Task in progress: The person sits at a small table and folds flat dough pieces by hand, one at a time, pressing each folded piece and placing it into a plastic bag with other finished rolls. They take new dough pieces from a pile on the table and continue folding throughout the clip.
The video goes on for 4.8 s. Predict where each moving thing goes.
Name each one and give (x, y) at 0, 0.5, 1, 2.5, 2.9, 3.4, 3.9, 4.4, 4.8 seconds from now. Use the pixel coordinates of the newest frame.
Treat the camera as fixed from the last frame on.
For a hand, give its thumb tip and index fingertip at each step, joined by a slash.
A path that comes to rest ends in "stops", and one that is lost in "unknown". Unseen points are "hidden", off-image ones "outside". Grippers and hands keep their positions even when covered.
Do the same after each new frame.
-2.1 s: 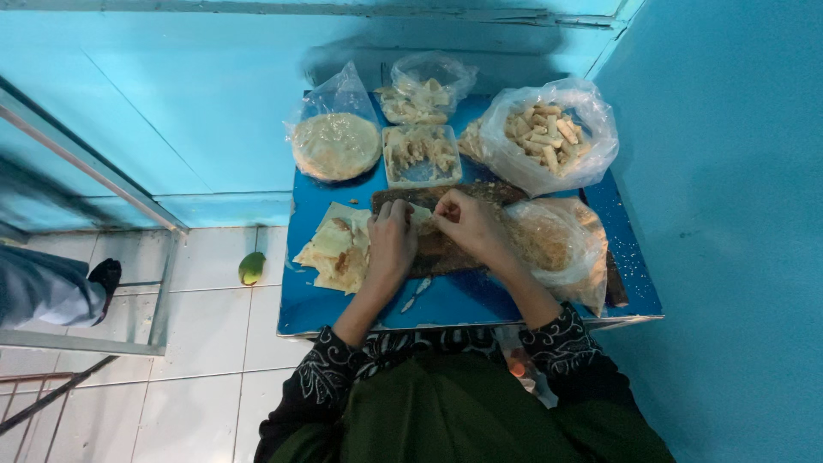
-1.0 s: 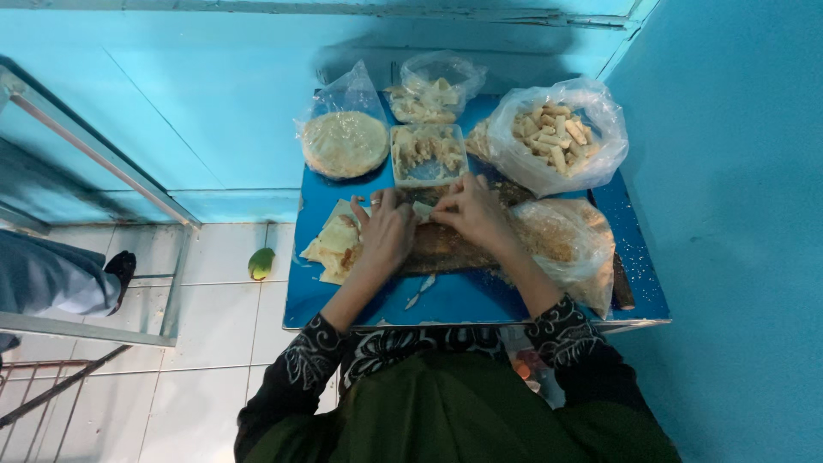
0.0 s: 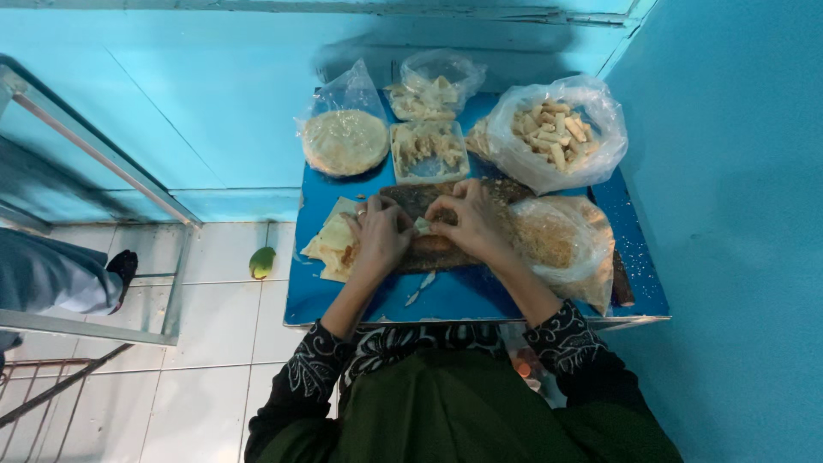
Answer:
small rolled dough piece: (422, 225) (412, 219) (407, 218) (396, 230) (380, 220) (383, 230) (397, 242) (410, 255) (539, 161)
left hand: (411, 231)/(405, 226) (394, 223)/(392, 218) (396, 223)/(397, 214) (374, 236)/(380, 227) (363, 235)/(368, 225) (365, 244)/(378, 226) (385, 253)/(394, 235) (395, 263)/(404, 246) (332, 253)/(331, 241)
right hand: (428, 232)/(436, 225) (422, 214)/(428, 211) (418, 221)/(416, 216) (433, 189)/(434, 179) (424, 203)/(406, 180) (416, 235)/(383, 229) (430, 231)/(399, 253) (424, 244)/(411, 216) (513, 147)/(500, 133)

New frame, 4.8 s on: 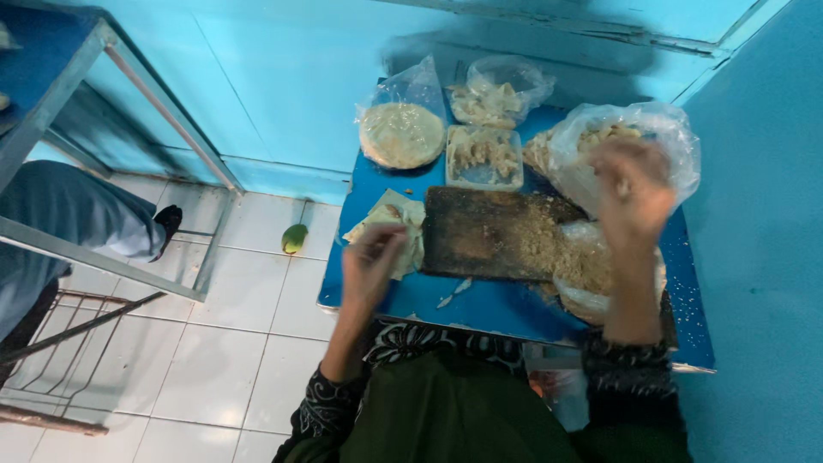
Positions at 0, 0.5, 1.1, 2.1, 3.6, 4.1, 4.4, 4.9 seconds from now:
flat triangular dough piece: hidden hidden (383, 213) (482, 221) (533, 239) (482, 239) (482, 241) (497, 240)
left hand: (403, 240)/(404, 228) (367, 253)/(351, 238) (361, 256)/(344, 228) (416, 243)/(415, 235) (454, 247)/(447, 220) (450, 234)/(474, 238) (455, 244)/(471, 256) (438, 259)/(444, 259)
right hand: (597, 170)/(589, 155) (380, 247)/(375, 221) (396, 212)/(393, 189) (484, 218)/(490, 195) (532, 237)/(540, 210) (496, 261)/(497, 241) (499, 249)/(502, 239) (517, 239)/(510, 235)

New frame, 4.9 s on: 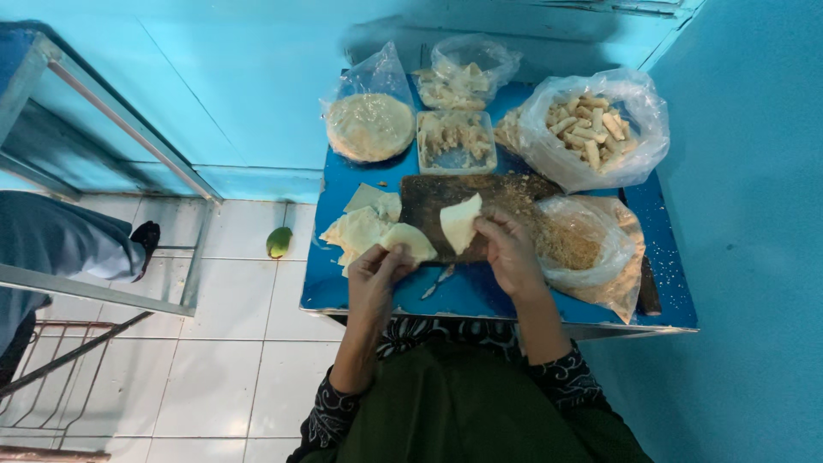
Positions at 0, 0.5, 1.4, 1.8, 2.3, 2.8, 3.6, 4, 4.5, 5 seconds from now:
flat triangular dough piece: (459, 223) (420, 238) (437, 214) stops
flat fan-shaped dough piece: (408, 242) (410, 242) (388, 241) (412, 245) (428, 218) (428, 221) (432, 221) (428, 223) (423, 223) (420, 219)
small brownish dough scrap: (465, 205) (465, 205) (465, 205) (465, 205) (462, 203) (460, 200) (432, 188) (376, 180) (437, 50) hidden
left hand: (399, 249)/(407, 248) (426, 251)/(421, 250) (385, 244)/(384, 236) (413, 250)/(415, 250) (378, 237)/(357, 213) (378, 229)/(354, 207) (441, 249)/(425, 222) (433, 251)/(417, 225) (429, 251)/(413, 227) (423, 249)/(408, 223)
right hand: (481, 219)/(474, 216) (434, 247)/(433, 234) (442, 227)/(439, 206) (435, 245)/(431, 235) (436, 223)/(435, 220) (465, 199)/(457, 185) (435, 181)/(437, 176) (375, 170)/(379, 167) (417, 30)/(429, 27) (435, 123)/(429, 123)

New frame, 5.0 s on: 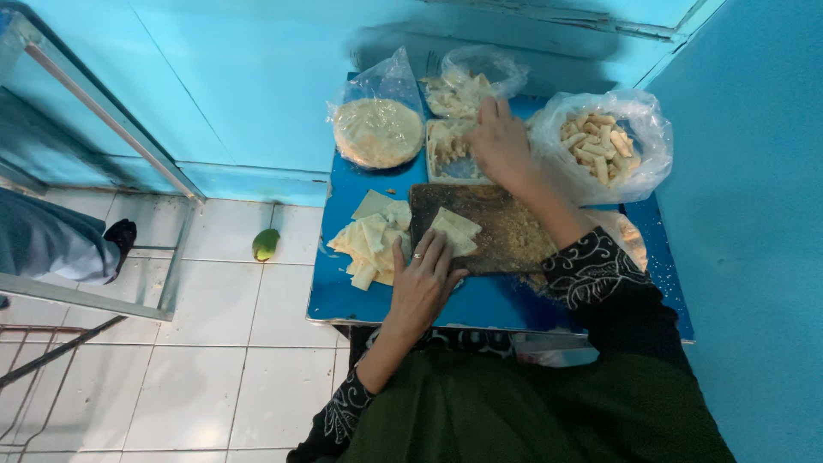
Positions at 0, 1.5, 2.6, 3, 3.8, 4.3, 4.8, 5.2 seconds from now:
flat fan-shaped dough piece: (455, 239) (455, 238) (479, 242) (486, 233) (486, 233) (487, 229) (496, 225) (499, 224)
left hand: (463, 271)/(448, 244) (467, 273)/(452, 243) (487, 263)/(481, 244) (497, 249)/(484, 236) (481, 238)/(474, 235) (474, 234)/(466, 226) (480, 233)/(477, 228) (486, 232)/(481, 230)
right hand: (477, 144)/(470, 143) (467, 240)/(443, 220) (606, 242)/(583, 227) (592, 245)/(584, 203) (528, 224)/(528, 198) (525, 221)/(524, 211) (526, 215)/(528, 211) (534, 217)/(531, 210)

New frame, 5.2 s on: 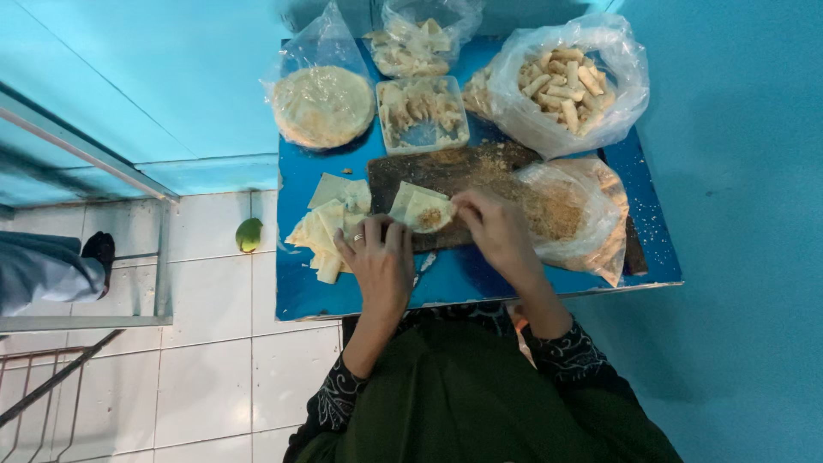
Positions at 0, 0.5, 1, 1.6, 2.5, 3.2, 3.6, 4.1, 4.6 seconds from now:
flat fan-shaped dough piece: (428, 215) (420, 223) (420, 223) (420, 223) (407, 234) (409, 227) stops
left hand: (407, 231)/(401, 230) (399, 240)/(395, 239) (393, 240)/(392, 229) (387, 239)/(391, 226) (395, 240)/(390, 230) (397, 235)/(390, 226) (395, 237)/(390, 228) (397, 244)/(394, 238) (403, 242)/(393, 238)
right hand: (460, 206)/(458, 197) (506, 185)/(482, 164) (518, 182)/(495, 168) (501, 205)/(491, 196) (421, 227)/(414, 219) (428, 222)/(428, 212) (426, 227)/(416, 216) (413, 237)/(411, 228) (420, 231)/(421, 222)

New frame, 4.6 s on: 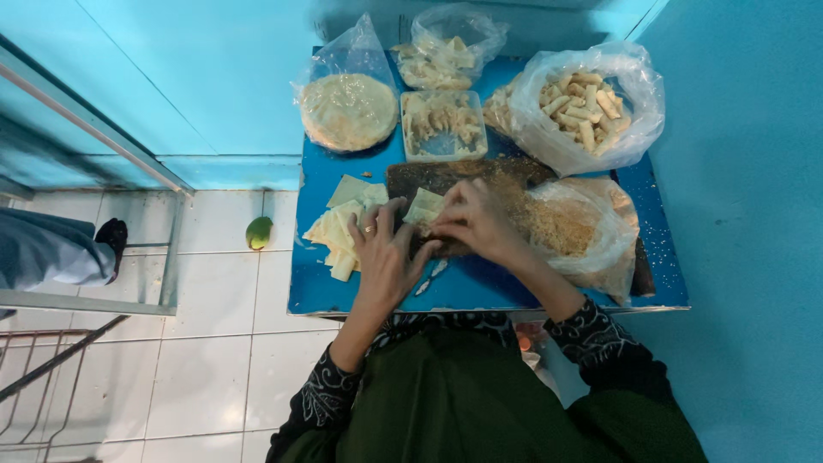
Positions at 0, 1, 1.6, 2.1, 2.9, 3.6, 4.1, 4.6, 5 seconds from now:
flat triangular dough piece: (426, 203) (426, 203) (424, 199) (418, 199) (434, 218) (460, 214) (456, 224) (454, 220) (469, 222)
left hand: (421, 240)/(411, 235) (419, 224)/(413, 219) (412, 215)/(405, 213) (405, 220)/(405, 212) (415, 231)/(407, 229) (453, 218)/(452, 200) (447, 228)/(444, 209) (444, 222)/(443, 201) (461, 218)/(459, 201)
right hand: (436, 232)/(438, 223) (431, 223)/(437, 215) (421, 220)/(425, 206) (417, 208)/(422, 200) (456, 239)/(458, 226) (560, 234)/(536, 207) (513, 250)/(505, 215) (511, 234)/(510, 228) (541, 243)/(529, 212)

